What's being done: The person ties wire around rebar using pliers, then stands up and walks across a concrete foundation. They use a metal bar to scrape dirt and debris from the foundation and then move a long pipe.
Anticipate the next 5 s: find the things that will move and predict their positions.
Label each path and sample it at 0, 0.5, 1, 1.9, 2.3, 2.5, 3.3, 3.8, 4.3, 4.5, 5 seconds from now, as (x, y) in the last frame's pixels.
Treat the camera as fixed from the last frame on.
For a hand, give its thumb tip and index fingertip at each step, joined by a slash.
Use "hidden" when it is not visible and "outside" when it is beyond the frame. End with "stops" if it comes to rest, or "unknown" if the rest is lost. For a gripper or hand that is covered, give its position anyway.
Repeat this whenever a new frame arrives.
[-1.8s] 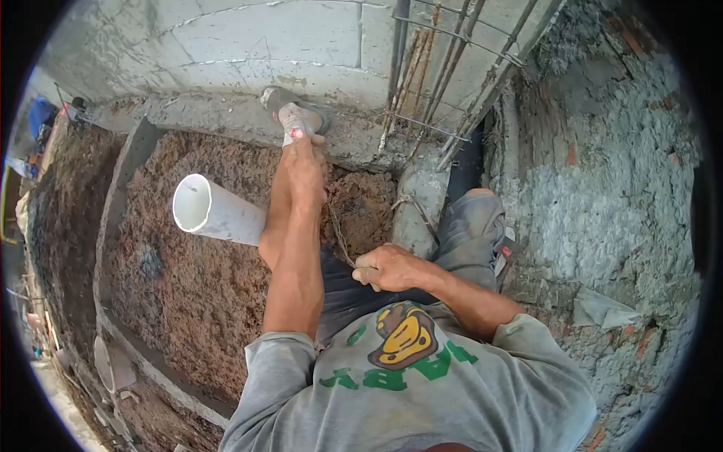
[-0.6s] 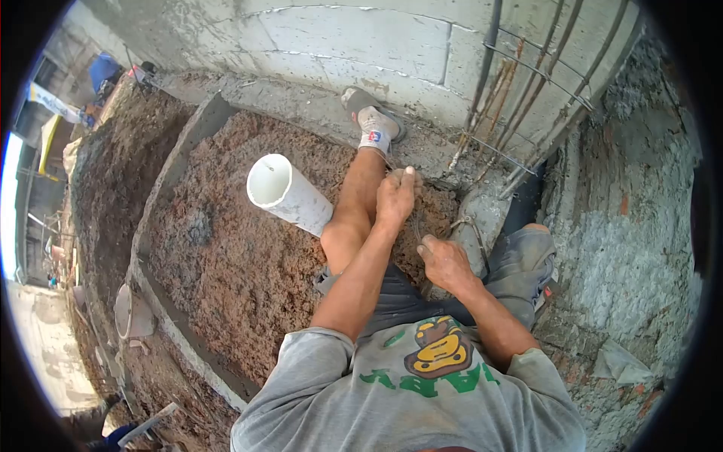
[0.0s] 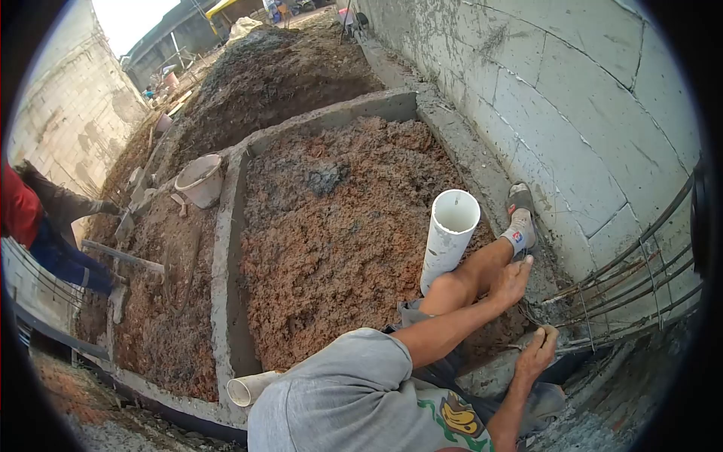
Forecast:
thin twisted tie wire: (530, 313) (519, 313) (499, 320) (498, 313) (510, 303) (517, 305) (525, 332) (513, 375) (554, 350) (563, 362) (553, 343)
left hand: (528, 257)/(520, 277) (529, 256)/(519, 281) (527, 255)/(517, 281) (520, 245)/(513, 271) (513, 245)/(508, 271) (513, 251)/(506, 271) (510, 293)/(506, 289) (518, 326)/(515, 328) (529, 302)/(521, 302) (544, 322)/(534, 323) (595, 258)/(588, 259)
right hand: (544, 329)/(544, 327) (524, 330)/(510, 341) (491, 343)/(483, 354) (490, 335)/(488, 343) (511, 327)/(500, 333) (536, 323)/(537, 321) (552, 347)/(549, 348) (490, 422)/(486, 421) (567, 398)/(562, 396) (590, 407)/(592, 401) (536, 412)/(533, 414)

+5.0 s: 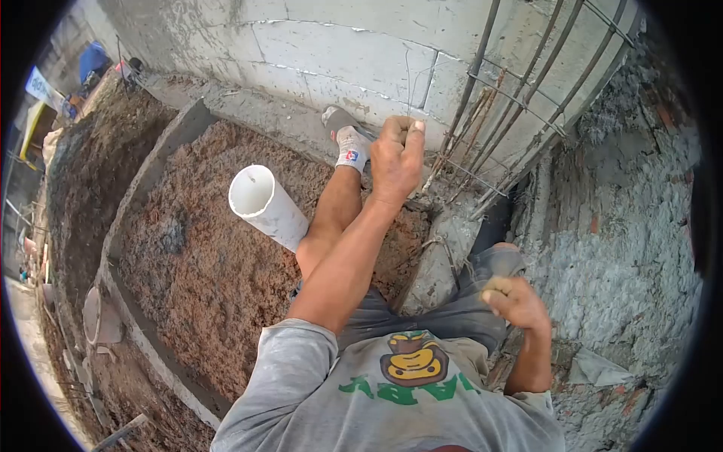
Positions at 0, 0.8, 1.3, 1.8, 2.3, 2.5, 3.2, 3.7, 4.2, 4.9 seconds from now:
thin twisted tie wire: (441, 232) (466, 230) (484, 207) (459, 229) (458, 209) (423, 221) (430, 207) (388, 244) (214, 238) (229, 297)
left hand: (420, 126)/(415, 131) (429, 167)/(419, 176) (416, 149)/(407, 146) (416, 101)/(404, 99) (382, 132)/(374, 133) (386, 142)/(375, 144) (351, 153)/(341, 150) (318, 113)/(310, 102) (118, 226)/(90, 238) (155, 275)/(140, 273)
right hand: (487, 297)/(487, 298) (517, 272)/(520, 277) (572, 270)/(562, 269) (506, 315)/(510, 324) (528, 253)/(522, 261) (485, 293)/(482, 297) (523, 255)/(514, 258) (452, 318)/(455, 327) (421, 156)/(406, 173) (387, 320)/(396, 316)

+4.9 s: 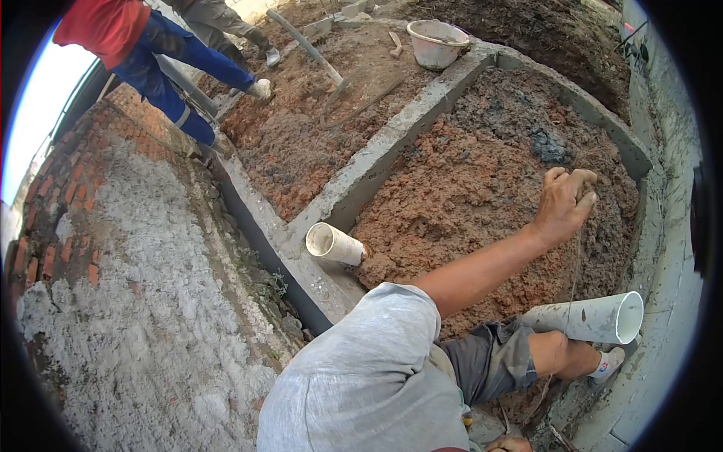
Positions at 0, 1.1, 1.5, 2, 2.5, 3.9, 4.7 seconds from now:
thin twisted tie wire: (571, 305) (549, 308) (539, 292) (523, 294) (521, 284) (509, 294) (519, 295)
left hand: (591, 201)/(591, 176) (523, 202)/(516, 193) (527, 225)/(527, 239) (531, 239)/(525, 242) (534, 198)/(532, 193) (518, 204)/(525, 210) (516, 221)/(512, 223)
right hand: (499, 436)/(496, 440) (505, 421)/(500, 422) (511, 387)/(511, 387) (502, 384)/(503, 386) (500, 394)/(501, 396) (503, 408)/(504, 411) (508, 403)/(515, 399)

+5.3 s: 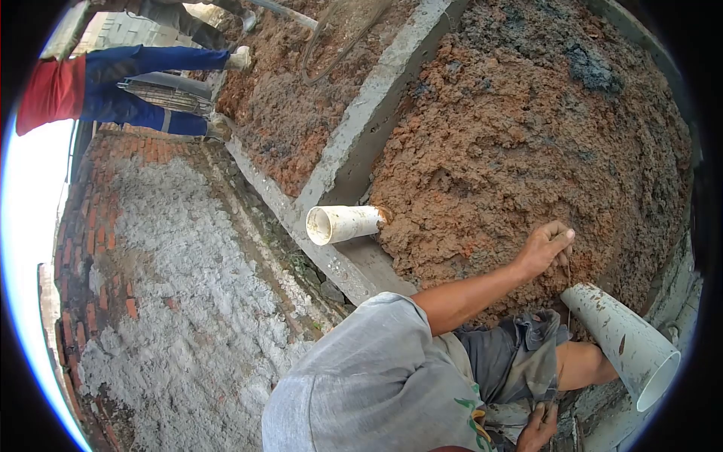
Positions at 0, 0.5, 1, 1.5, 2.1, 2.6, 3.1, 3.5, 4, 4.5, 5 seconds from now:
thin twisted tie wire: (568, 316) (564, 373) (561, 411) (560, 419) outside outside outside outside outside outside (556, 440)
left hand: (571, 230)/(567, 239) (546, 378)/(548, 366) (528, 395)/(532, 386) (521, 395)/(529, 386) (507, 395)/(518, 391) (506, 392)/(518, 388) (506, 390)/(516, 386) (503, 393)/(512, 386) stops
right hand: (539, 407)/(545, 404) (555, 415)/(552, 415) (531, 431)/(525, 435) (527, 435)/(522, 437) (566, 428)/(562, 418) (539, 392)/(543, 389) (534, 395)/(539, 391) (529, 400)/(532, 397) (532, 393)/(536, 391) (532, 396)/(534, 394) (541, 384)/(542, 381)

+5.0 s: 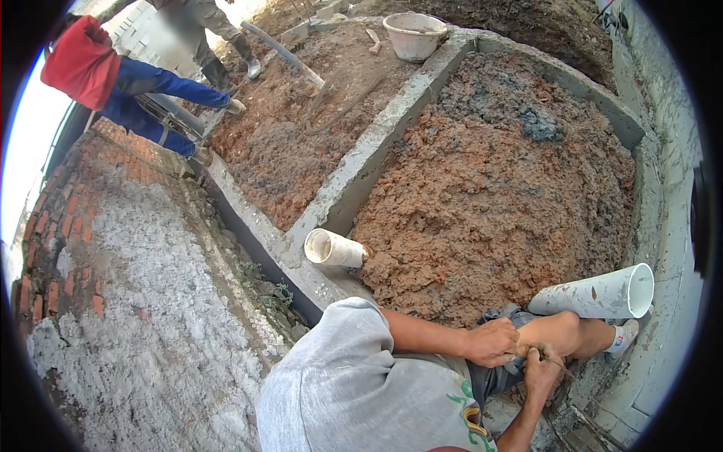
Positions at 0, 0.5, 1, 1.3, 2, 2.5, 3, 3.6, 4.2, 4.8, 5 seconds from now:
thin twisted tie wire: (571, 390) (560, 395) (551, 405) (568, 400) (555, 410) (566, 401) (577, 391) (579, 375) (576, 397) (568, 400) (558, 404)
left hand: (509, 360)/(507, 355) (508, 358)/(505, 353) (510, 358)/(505, 354) (517, 351)/(518, 346) (513, 355)/(518, 345) (524, 350)/(528, 344) (536, 351)/(531, 353) (541, 349)/(533, 350) (530, 343)/(529, 340) (502, 366)/(506, 363) (498, 364)/(504, 363)
right hand: (535, 353)/(535, 351) (537, 352)/(537, 351) (532, 357)/(530, 355) (531, 360)/(527, 358) (526, 364)/(524, 362) (533, 362)/(529, 360) (543, 362)/(540, 360) (544, 365)/(539, 358) (538, 360)/(542, 361) (543, 355)/(547, 354) (521, 362)/(527, 359)

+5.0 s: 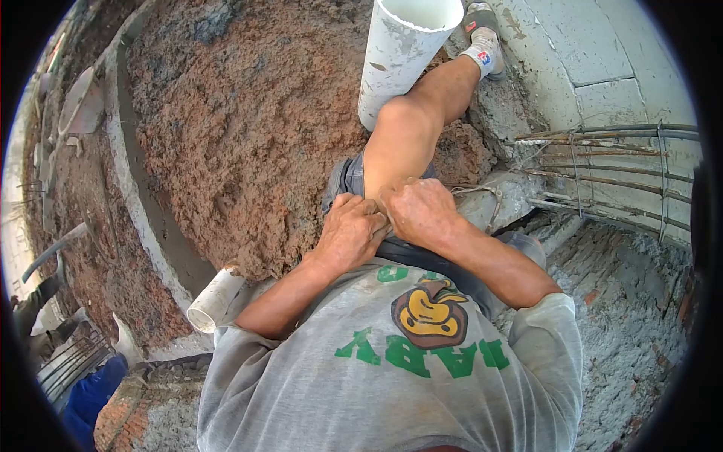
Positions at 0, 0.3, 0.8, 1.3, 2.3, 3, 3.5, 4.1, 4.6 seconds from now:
thin twisted tie wire: (491, 184) (495, 164) (497, 159) (505, 159) (501, 168) (526, 174) (530, 178) (524, 176) (531, 170)
left hand: (382, 230)/(386, 222) (385, 230)/(388, 220) (383, 229)/(385, 221) (384, 228)/(385, 221) (385, 228)/(383, 220) (385, 216)/(376, 212) (386, 157)/(373, 157) (412, 160)/(401, 151) (373, 210)/(365, 207)
right hand: (399, 201)/(400, 192) (405, 169)/(407, 160) (410, 171)/(413, 162) (421, 170)/(423, 163) (411, 178)/(415, 173) (442, 149)/(455, 148) (457, 156)/(468, 159) (451, 167)/(463, 169) (449, 167)/(464, 172)

